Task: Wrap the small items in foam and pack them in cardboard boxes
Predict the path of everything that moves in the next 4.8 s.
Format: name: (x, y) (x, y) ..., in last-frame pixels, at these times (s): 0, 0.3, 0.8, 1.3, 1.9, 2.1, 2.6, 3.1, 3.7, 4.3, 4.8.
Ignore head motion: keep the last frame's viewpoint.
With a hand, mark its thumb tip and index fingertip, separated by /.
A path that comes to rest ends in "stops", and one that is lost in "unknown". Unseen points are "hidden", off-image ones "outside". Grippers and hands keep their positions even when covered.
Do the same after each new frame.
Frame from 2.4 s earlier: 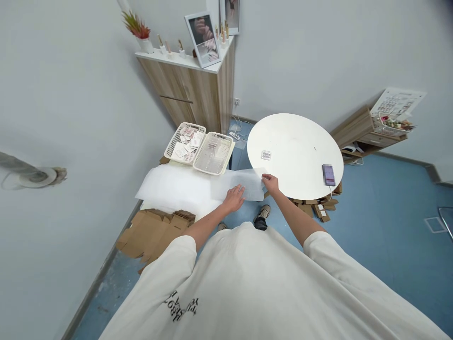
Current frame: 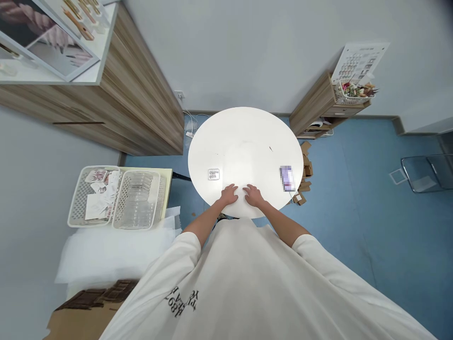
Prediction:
white foam sheet: (239, 172) (238, 170) (238, 170) (238, 170) (238, 170) (238, 170) (239, 170) (239, 174) (238, 174) (238, 174) (235, 185)
small clear plastic case: (214, 174) (214, 174) (213, 173) (226, 173) (240, 170) (241, 169) (242, 179) (242, 179) (242, 179) (244, 180) (239, 196)
left hand: (236, 196)/(238, 188) (221, 184)/(222, 175) (211, 181)/(218, 172) (226, 181)/(228, 174) (237, 181)/(241, 174) (236, 182)/(240, 176) (231, 197)/(232, 191) (231, 199)/(232, 201) (233, 198)/(239, 194) (234, 191)/(238, 185) (235, 203)/(236, 196)
right hand: (247, 196)/(244, 189) (248, 198)/(246, 190) (248, 197)/(245, 191) (249, 198)/(246, 191) (251, 198)/(247, 191) (251, 196)/(246, 191) (251, 193)/(247, 192) (248, 202)/(247, 196) (248, 185)/(248, 188) (251, 186)/(250, 177) (244, 203)/(239, 198)

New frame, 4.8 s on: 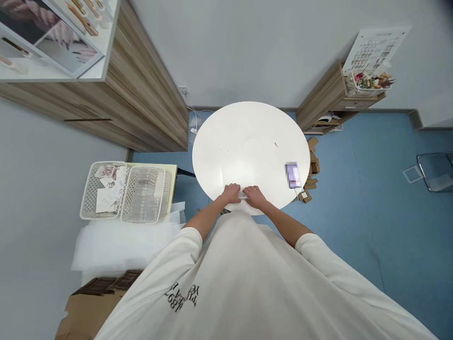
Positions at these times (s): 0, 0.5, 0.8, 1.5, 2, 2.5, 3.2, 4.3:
small clear plastic case: (242, 193) (240, 185) (242, 178) (240, 178) (239, 180) (227, 182) (221, 182) hidden
left hand: (238, 200)/(239, 192) (237, 187)/(240, 183) (235, 188)/(241, 178) (234, 191)/(240, 180) (232, 197)/(238, 188) (232, 196)/(238, 186) (228, 183)/(222, 182) (235, 186)/(238, 180)
right hand: (248, 199)/(243, 194) (245, 185)/(243, 183) (244, 179)/(243, 178) (249, 183)/(255, 181) (250, 183)/(251, 182) (243, 182)/(240, 184) (241, 184)/(239, 181) (246, 190)/(240, 183)

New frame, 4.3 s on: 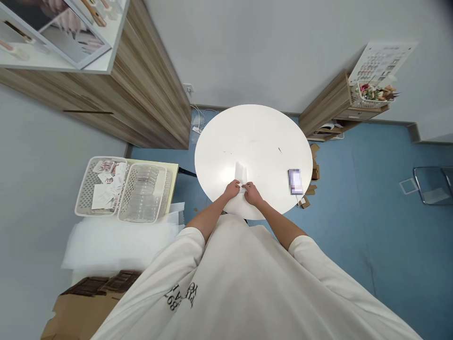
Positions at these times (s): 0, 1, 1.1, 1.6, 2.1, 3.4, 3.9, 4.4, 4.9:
white foam sheet: (241, 177) (240, 184) (240, 184) (240, 179) (241, 179) (207, 168) stops
left hand: (237, 189)/(240, 184) (241, 197)/(242, 191) (240, 191)/(241, 188) (237, 198)/(239, 184) (234, 200)/(238, 185) (206, 186)/(208, 172) (220, 205)/(219, 190) (233, 245)/(230, 230) (172, 294)/(169, 284)
right hand: (248, 194)/(242, 187) (246, 196)/(243, 192) (245, 191)/(242, 188) (243, 178)/(243, 174) (244, 185)/(245, 182) (218, 185)/(217, 172) (237, 202)/(234, 191) (244, 238)/(241, 226) (186, 272)/(180, 261)

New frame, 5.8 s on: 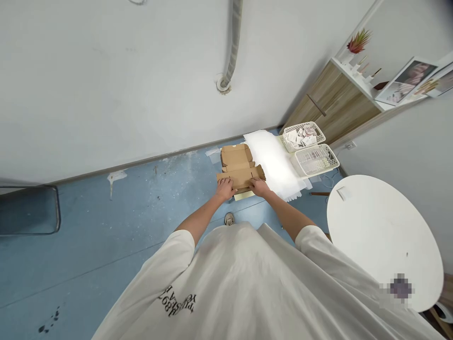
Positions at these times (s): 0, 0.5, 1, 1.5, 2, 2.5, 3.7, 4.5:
brown cardboard mailer box: (239, 166) (239, 165) (239, 162) (274, 159) (350, 200) (389, 248) (375, 225) (376, 224)
left hand: (236, 189)/(233, 184) (236, 186)/(239, 188) (239, 178)/(246, 173) (272, 173)/(282, 166) (347, 213)/(357, 210) (390, 252)/(397, 250) (361, 227)/(363, 227) (360, 227)/(363, 227)
right hand: (251, 186)/(249, 182) (250, 184)/(249, 182) (256, 175)/(251, 165) (291, 167)/(287, 155) (365, 216)/(364, 202) (398, 266)/(403, 253) (370, 245)/(367, 236) (382, 238)/(376, 235)

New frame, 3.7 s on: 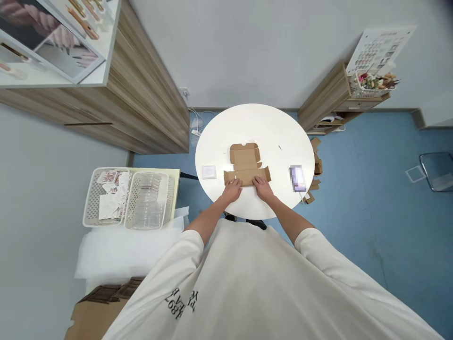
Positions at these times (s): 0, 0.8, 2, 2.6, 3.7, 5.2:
left hand: (240, 188)/(243, 182) (242, 184)/(244, 177) (242, 184)/(246, 175) (228, 181)/(224, 174) (236, 183)/(237, 178) (238, 185)/(242, 171)
right hand: (258, 187)/(252, 180) (256, 174)/(254, 173) (250, 182)/(250, 166) (252, 183)/(251, 166) (251, 184)/(251, 166) (269, 182)/(272, 172)

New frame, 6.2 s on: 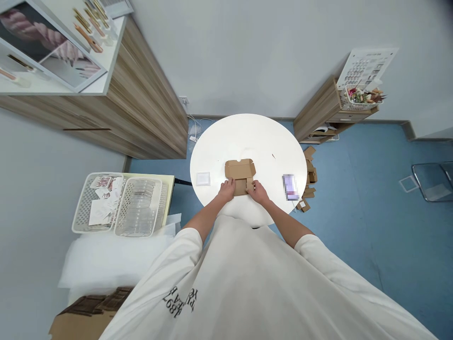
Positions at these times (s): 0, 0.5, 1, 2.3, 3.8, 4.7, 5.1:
white foam sheet: (203, 178) (203, 178) (203, 178) (202, 178) (242, 187) stops
left hand: (232, 197)/(236, 180) (231, 196)/(236, 181) (231, 196)/(237, 182) (203, 180)/(197, 179) (229, 180)/(225, 177) (229, 174)/(231, 178) (229, 171)/(230, 174)
right hand: (248, 189)/(252, 184) (251, 191)/(251, 189) (246, 195)/(251, 190) (252, 194)/(247, 179) (252, 194)/(247, 177) (255, 178)/(258, 174) (255, 172)/(253, 176)

